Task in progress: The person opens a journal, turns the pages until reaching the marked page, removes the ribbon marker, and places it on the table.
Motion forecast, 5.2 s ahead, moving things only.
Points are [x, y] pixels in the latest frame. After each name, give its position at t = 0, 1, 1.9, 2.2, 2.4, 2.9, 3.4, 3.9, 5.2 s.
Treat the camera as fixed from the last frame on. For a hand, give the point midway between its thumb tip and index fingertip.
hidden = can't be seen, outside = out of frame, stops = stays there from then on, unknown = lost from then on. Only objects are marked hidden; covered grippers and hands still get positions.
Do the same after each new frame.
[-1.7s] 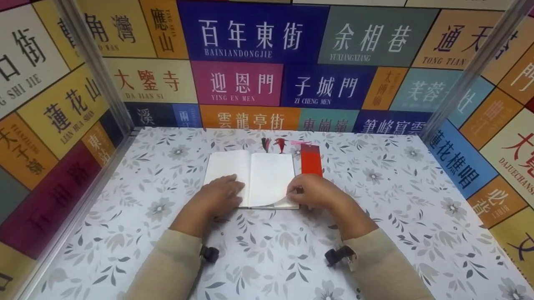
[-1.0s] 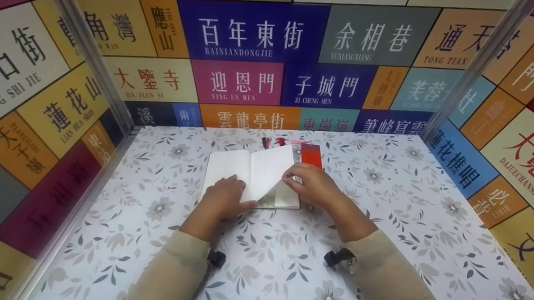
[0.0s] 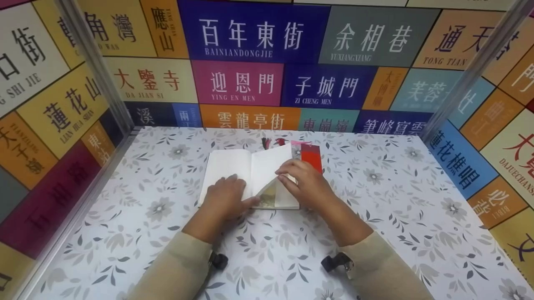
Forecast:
cream bookmark with green tassel: [268, 195] [268, 195] [268, 195] [260, 181] [261, 181] [273, 181] [284, 181] [285, 181] [304, 161]
left hand: [257, 189] [254, 174] [254, 184] stops
right hand: [282, 173] [282, 180] [270, 181] [265, 181] [262, 184] [273, 187] [283, 187] [291, 172] [319, 149]

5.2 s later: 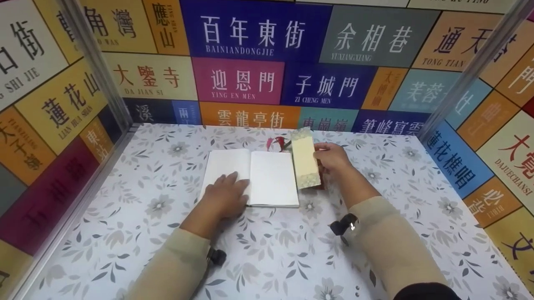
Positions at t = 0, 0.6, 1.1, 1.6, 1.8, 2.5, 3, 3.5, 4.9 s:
cream bookmark with green tassel: [305, 159] [334, 157] [336, 166] stops
right hand: [319, 148] [347, 149] [351, 158] [350, 155] [343, 151] [314, 158] [293, 171] [288, 190] [293, 189]

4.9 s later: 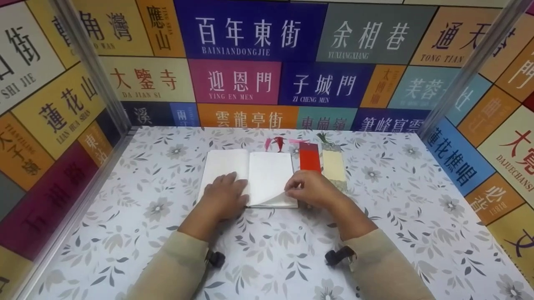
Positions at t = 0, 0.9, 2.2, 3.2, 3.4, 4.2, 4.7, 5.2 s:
left hand: [253, 184] [258, 182] [250, 165] [251, 182] stops
right hand: [292, 189] [281, 177] [281, 179] [286, 193] [287, 194] [291, 194] [291, 189] [292, 189]

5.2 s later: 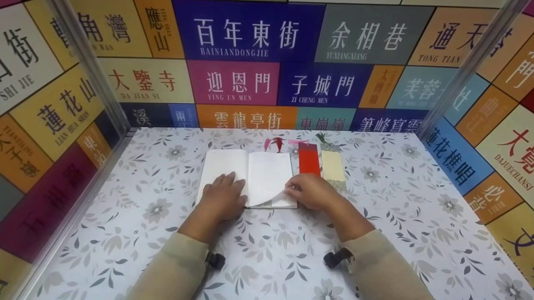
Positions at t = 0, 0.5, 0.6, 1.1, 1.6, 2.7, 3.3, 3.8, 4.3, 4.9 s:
cream bookmark with pink tassel: hidden [264, 192] [264, 192] [264, 192] [264, 192] [264, 192] [264, 192] [257, 182] [259, 182] [273, 183]
right hand: [291, 189] [287, 180] [286, 178] [284, 174] [282, 170] [277, 175] [269, 173] [260, 178] [260, 184] [274, 185]

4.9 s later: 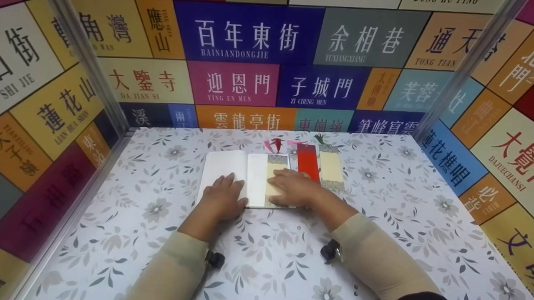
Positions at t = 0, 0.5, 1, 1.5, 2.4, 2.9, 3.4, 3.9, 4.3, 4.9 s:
cream bookmark with pink tassel: [277, 181] [284, 181] [284, 181] [283, 179] [308, 160] [342, 159] [355, 168] stops
right hand: [273, 185] [283, 181] [288, 173] [296, 166] [323, 151] [357, 150] [371, 160] unknown

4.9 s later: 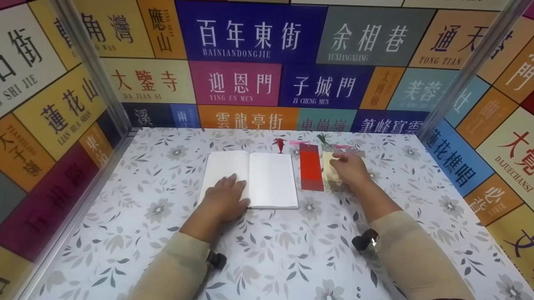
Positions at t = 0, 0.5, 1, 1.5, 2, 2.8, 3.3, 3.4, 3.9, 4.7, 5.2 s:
right hand: [337, 154] [312, 162] [293, 173] [287, 192] [290, 198] [292, 185] [288, 177] stops

